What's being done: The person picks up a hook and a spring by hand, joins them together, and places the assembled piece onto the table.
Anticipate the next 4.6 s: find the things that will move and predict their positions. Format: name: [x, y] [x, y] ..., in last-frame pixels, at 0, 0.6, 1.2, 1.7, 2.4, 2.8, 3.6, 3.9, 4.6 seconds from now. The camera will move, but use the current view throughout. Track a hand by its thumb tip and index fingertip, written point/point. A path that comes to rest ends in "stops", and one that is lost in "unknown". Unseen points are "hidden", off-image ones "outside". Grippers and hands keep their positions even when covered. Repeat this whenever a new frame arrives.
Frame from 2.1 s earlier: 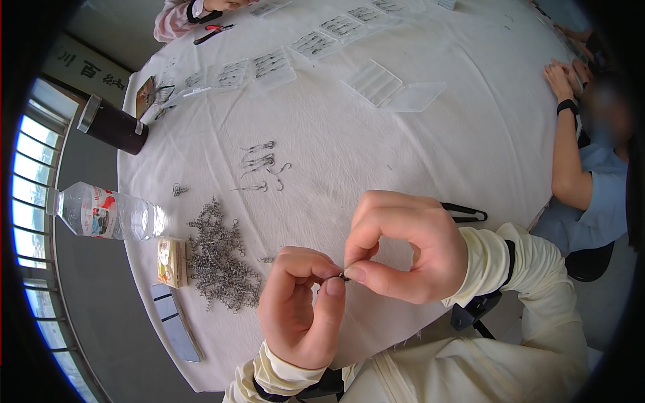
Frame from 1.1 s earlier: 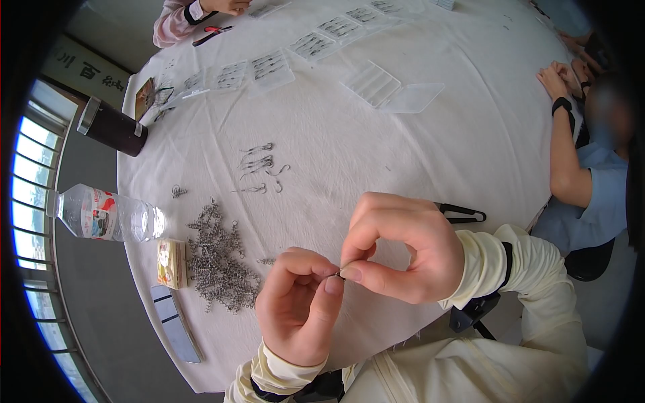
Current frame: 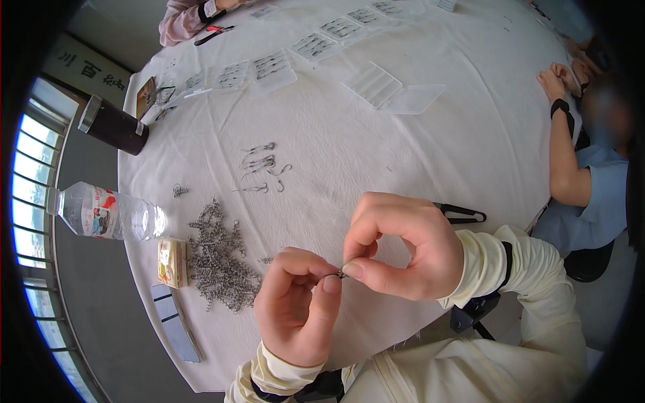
right hand: [354, 269]/[358, 262] [353, 269]/[357, 263] [352, 269]/[357, 262] [353, 268]/[358, 261] [351, 267]/[355, 263] [351, 265]/[354, 261] [354, 272]/[359, 268] [356, 267]/[363, 266] [373, 279]/[383, 276]

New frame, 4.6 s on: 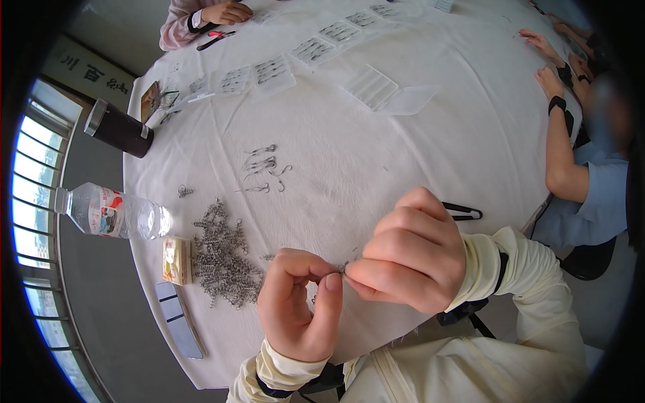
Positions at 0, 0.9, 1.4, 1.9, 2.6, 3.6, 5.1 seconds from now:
dark metal fishing hook: [333, 274] [333, 275] [335, 273] [328, 266] [330, 267] [329, 259] [319, 263]
small metal coil spring: [342, 269] [341, 270] [343, 270] [336, 264] [339, 269] [335, 256] [324, 262]
left hand: [332, 275]/[322, 270] [331, 279]/[329, 272] [332, 277]/[330, 269] [321, 266]/[325, 260] [313, 269]/[325, 260] [313, 269]/[326, 254] [315, 275]/[306, 258]
right hand: [368, 272]/[376, 268] [363, 276]/[377, 265] [350, 274]/[357, 257] [357, 257]/[351, 249] [353, 269]/[356, 264] [365, 257]/[373, 264] [364, 258]/[361, 250]

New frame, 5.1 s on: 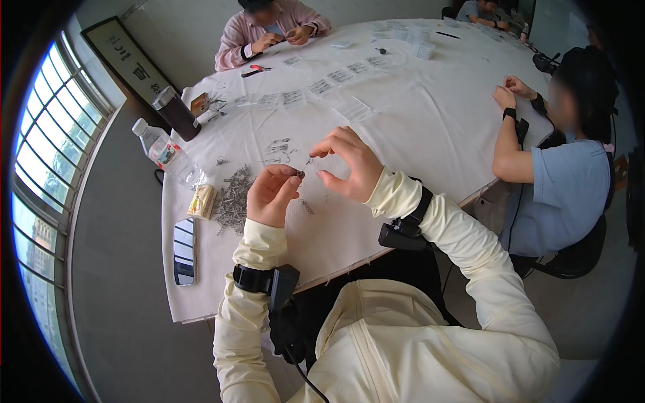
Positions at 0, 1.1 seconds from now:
dark metal fishing hook: [299, 174] [316, 180]
small metal coil spring: [302, 174] [317, 181]
left hand: [296, 179]/[293, 172] [316, 191]/[308, 176]
right hand: [324, 172]/[319, 157] [321, 175]/[322, 170]

